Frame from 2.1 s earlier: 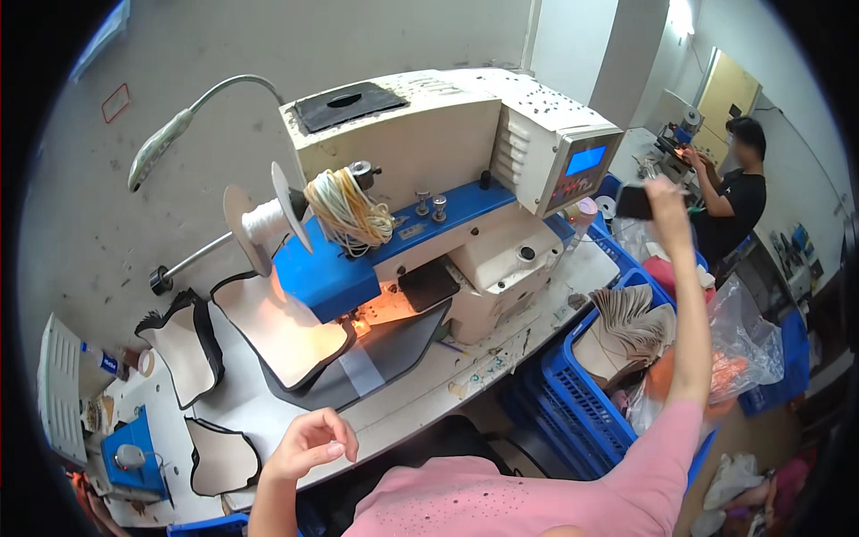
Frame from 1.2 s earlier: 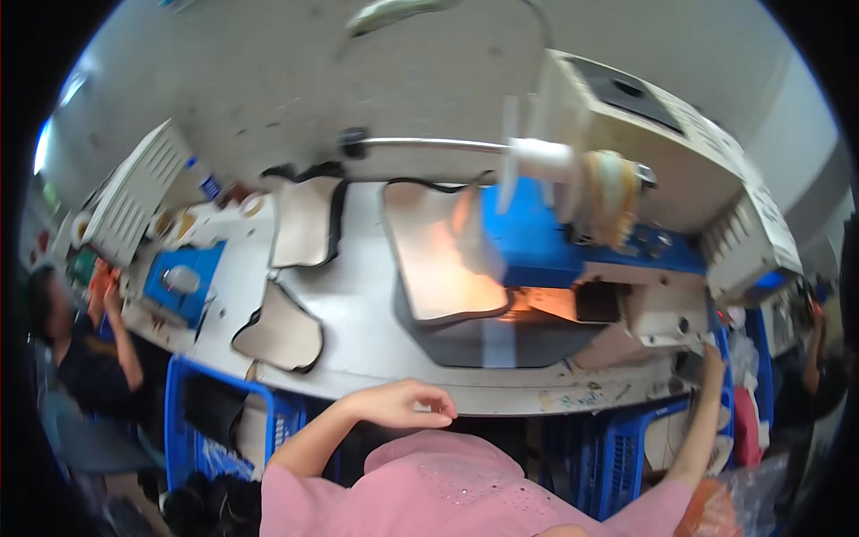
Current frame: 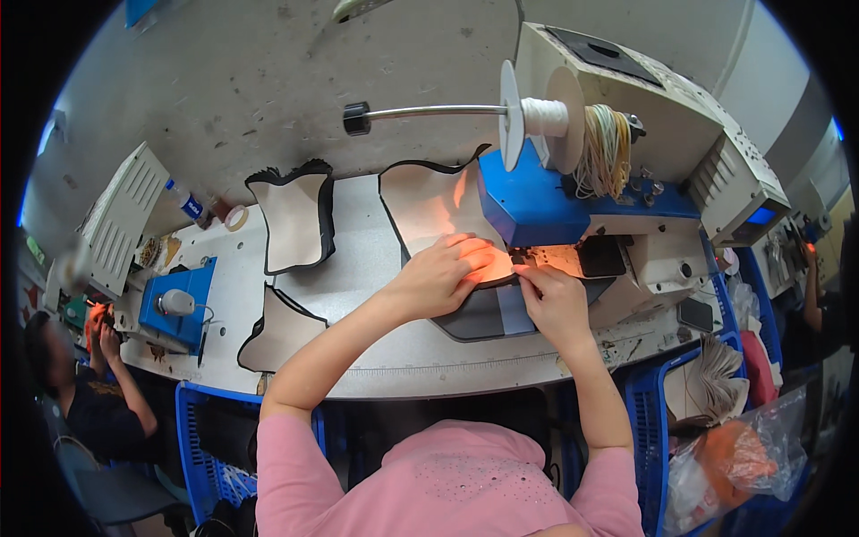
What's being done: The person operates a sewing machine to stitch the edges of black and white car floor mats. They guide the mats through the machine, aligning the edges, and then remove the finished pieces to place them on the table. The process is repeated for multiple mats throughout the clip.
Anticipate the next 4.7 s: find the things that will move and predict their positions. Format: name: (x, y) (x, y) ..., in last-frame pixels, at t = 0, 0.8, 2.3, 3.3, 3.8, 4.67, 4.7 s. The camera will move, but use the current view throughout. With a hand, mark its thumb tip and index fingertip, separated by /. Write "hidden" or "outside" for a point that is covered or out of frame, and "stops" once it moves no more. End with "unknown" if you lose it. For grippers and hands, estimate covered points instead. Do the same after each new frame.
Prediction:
black-edged white mat piece: (440, 228) (438, 221) (431, 293) (423, 259) (412, 255) (477, 300) (476, 300)
left hand: (475, 278)/(489, 261) (474, 282)/(499, 266) (491, 299)/(494, 276) (476, 274)/(499, 270) (452, 257)/(492, 258) (484, 291)/(479, 269) (483, 291)/(476, 268)
right hand: (523, 280)/(519, 271) (547, 306)/(542, 297) (536, 316)/(526, 302) (536, 309)/(527, 295) (543, 314)/(536, 303) (530, 317)/(526, 300) (528, 317)/(525, 299)

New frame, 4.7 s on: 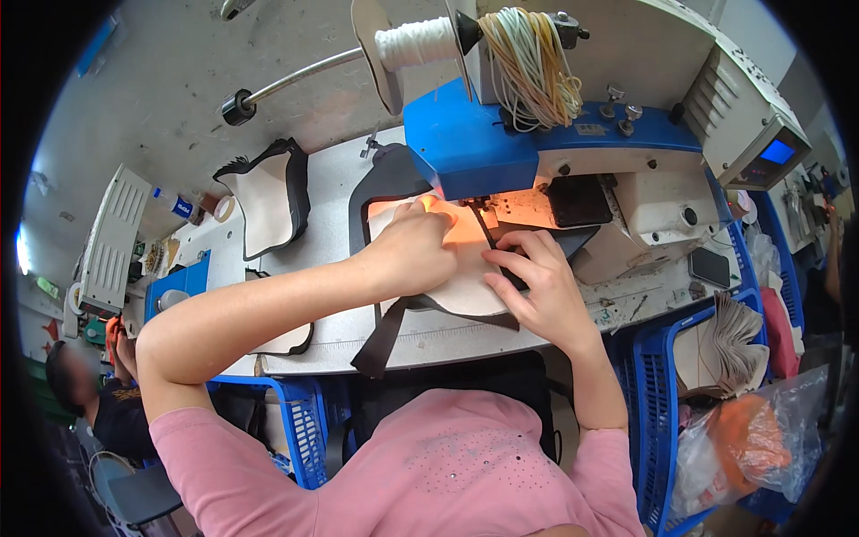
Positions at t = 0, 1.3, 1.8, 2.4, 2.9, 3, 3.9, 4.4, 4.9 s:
black-edged white mat piece: (436, 262) (366, 235) (309, 282) (375, 313) (225, 318) (190, 305) (263, 318) stops
black-edged white mat piece: (264, 200) (264, 200) (264, 200) (264, 200) (264, 200) (264, 200) (259, 200) (380, 278) (446, 300)
left hand: (444, 251)/(442, 226) (382, 180)/(369, 172) (297, 269)/(302, 230) (332, 298)/(335, 258) (233, 334)/(233, 314) (231, 337)/(222, 313) (274, 217)/(275, 220) (453, 328)/(458, 323) (486, 307)/(478, 260)
right hand: (495, 278)/(492, 258) (484, 243)/(480, 229) (447, 276)/(444, 244) (409, 283)/(419, 258) (441, 274)/(433, 266) (445, 270)/(438, 264) (444, 281)/(438, 278) (444, 265)/(440, 226) (501, 260)/(492, 226)

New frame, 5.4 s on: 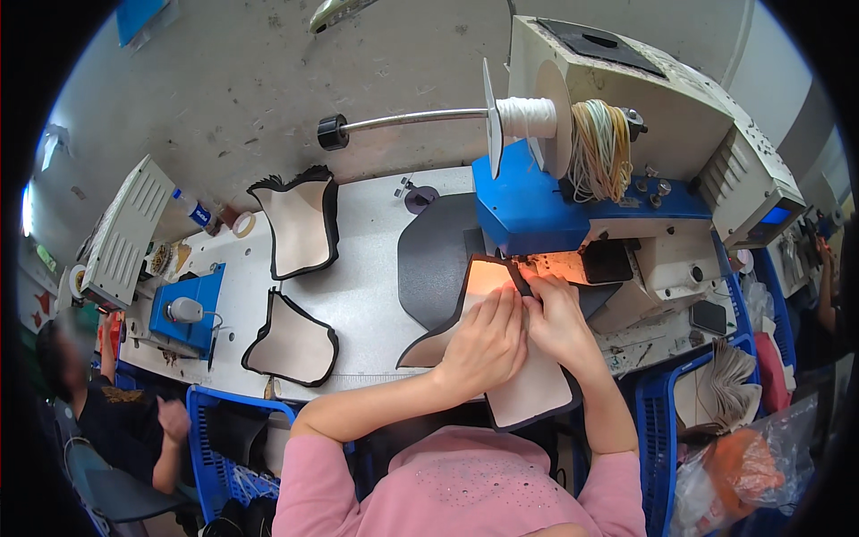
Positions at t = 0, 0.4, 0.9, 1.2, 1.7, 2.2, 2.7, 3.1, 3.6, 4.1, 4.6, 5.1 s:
black-edged white mat piece: (497, 342) (496, 337) (485, 325) (478, 305) (451, 264) (428, 221) (428, 284) (447, 291) (420, 258) (458, 306) (471, 294) (447, 238)
left hand: (517, 336)/(515, 296) (515, 326)/(513, 293) (518, 307)/(507, 296) (506, 305)/(505, 283) (489, 293)/(499, 270) (471, 266)/(489, 261) (474, 288)/(488, 266) (493, 302)/(505, 282) (474, 270)/(494, 266) (483, 291)/(489, 266) (482, 270)/(483, 246) (464, 212)/(455, 195)
right hand: (529, 300)/(525, 275) (526, 295)/(519, 267) (533, 288)/(529, 275) (532, 286)/(529, 275) (526, 289)/(527, 281) (538, 295)/(537, 283) (540, 297)/(536, 286) (530, 307)/(526, 295) (529, 307)/(521, 297) (529, 308)/(524, 297) (518, 315)/(515, 299) (513, 293)/(509, 275)

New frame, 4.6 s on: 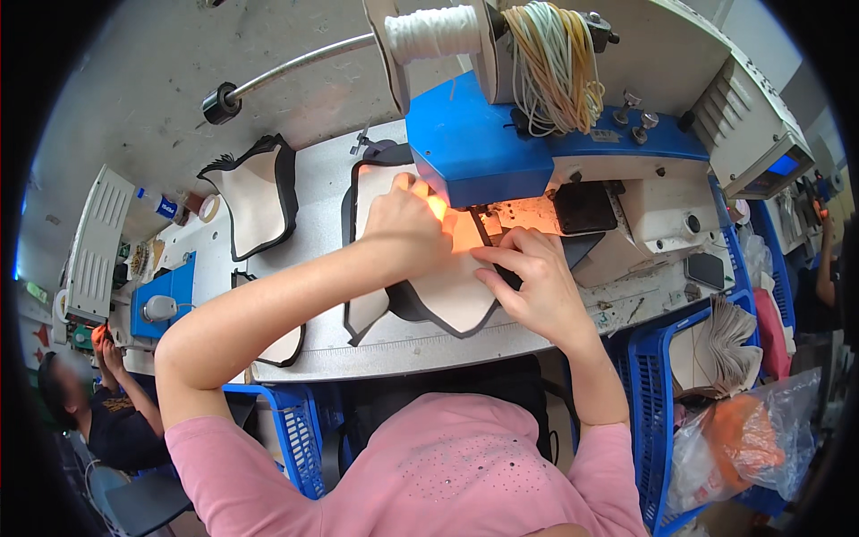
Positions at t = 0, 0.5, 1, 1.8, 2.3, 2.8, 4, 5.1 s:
black-edged white mat piece: (423, 255) (404, 193) (330, 258) (358, 328) (356, 342) (169, 302) (239, 318) (239, 318)
black-edged white mat piece: (251, 200) (251, 200) (251, 200) (251, 200) (251, 200) (251, 200) (247, 199) (455, 309)
left hand: (443, 224)/(444, 197) (422, 162)/(413, 145) (309, 226)/(304, 191) (325, 306)/(326, 289) (334, 321)/(353, 302) (219, 347)/(206, 320) (274, 214)/(276, 216) (481, 295)/(476, 259)
right hand: (485, 274)/(480, 257) (478, 250)/(473, 229) (475, 265)/(470, 252) (407, 308)/(415, 293) (401, 293)/(401, 281) (439, 274)/(429, 269) (440, 286)/(429, 281) (497, 255)/(503, 226)

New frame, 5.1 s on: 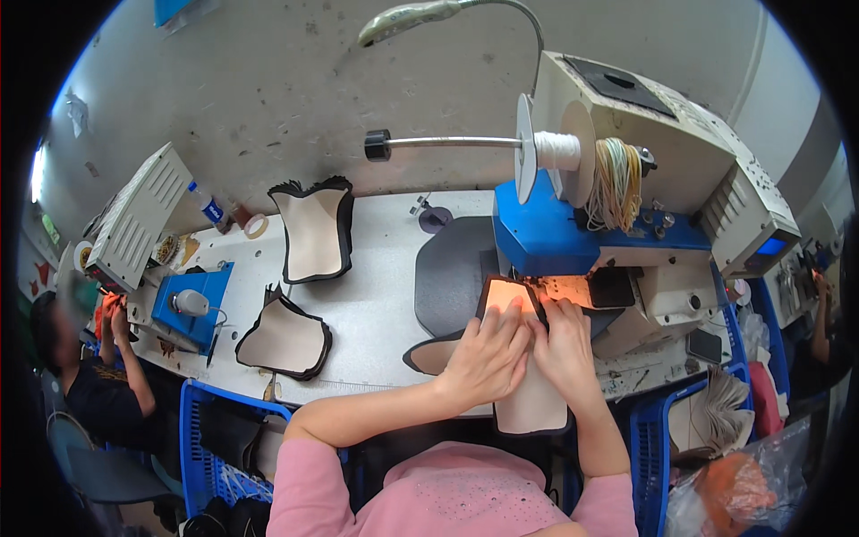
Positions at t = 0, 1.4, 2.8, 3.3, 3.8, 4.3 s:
black-edged white mat piece: (507, 356) (502, 355) (474, 317) (462, 275) (452, 253) (446, 237)
left hand: (519, 352)/(520, 322) (516, 341)/(516, 312) (514, 339)/(511, 301) (505, 325)/(511, 297) (495, 306)/(506, 295) (484, 295)/(515, 287)

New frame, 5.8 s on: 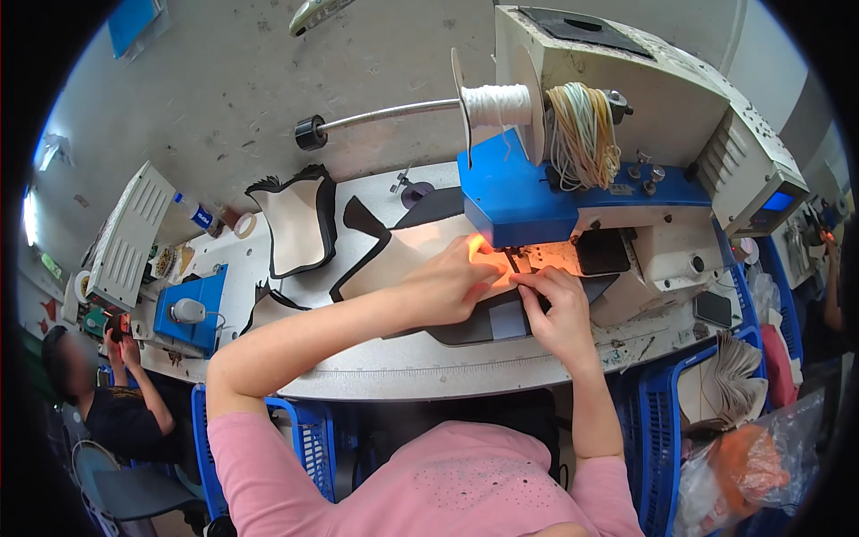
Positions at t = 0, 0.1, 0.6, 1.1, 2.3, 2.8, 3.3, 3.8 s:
black-edged white mat piece: (416, 268) (413, 264) (407, 253) (450, 297) (439, 215) (392, 305) (353, 271) (298, 290)
left hand: (484, 289)/(497, 276) (483, 282)/(501, 271) (462, 260)/(486, 255) (480, 283)/(476, 275) (446, 203)/(430, 167) (387, 244)/(388, 234) (336, 270)/(336, 248) (272, 304)/(256, 279)

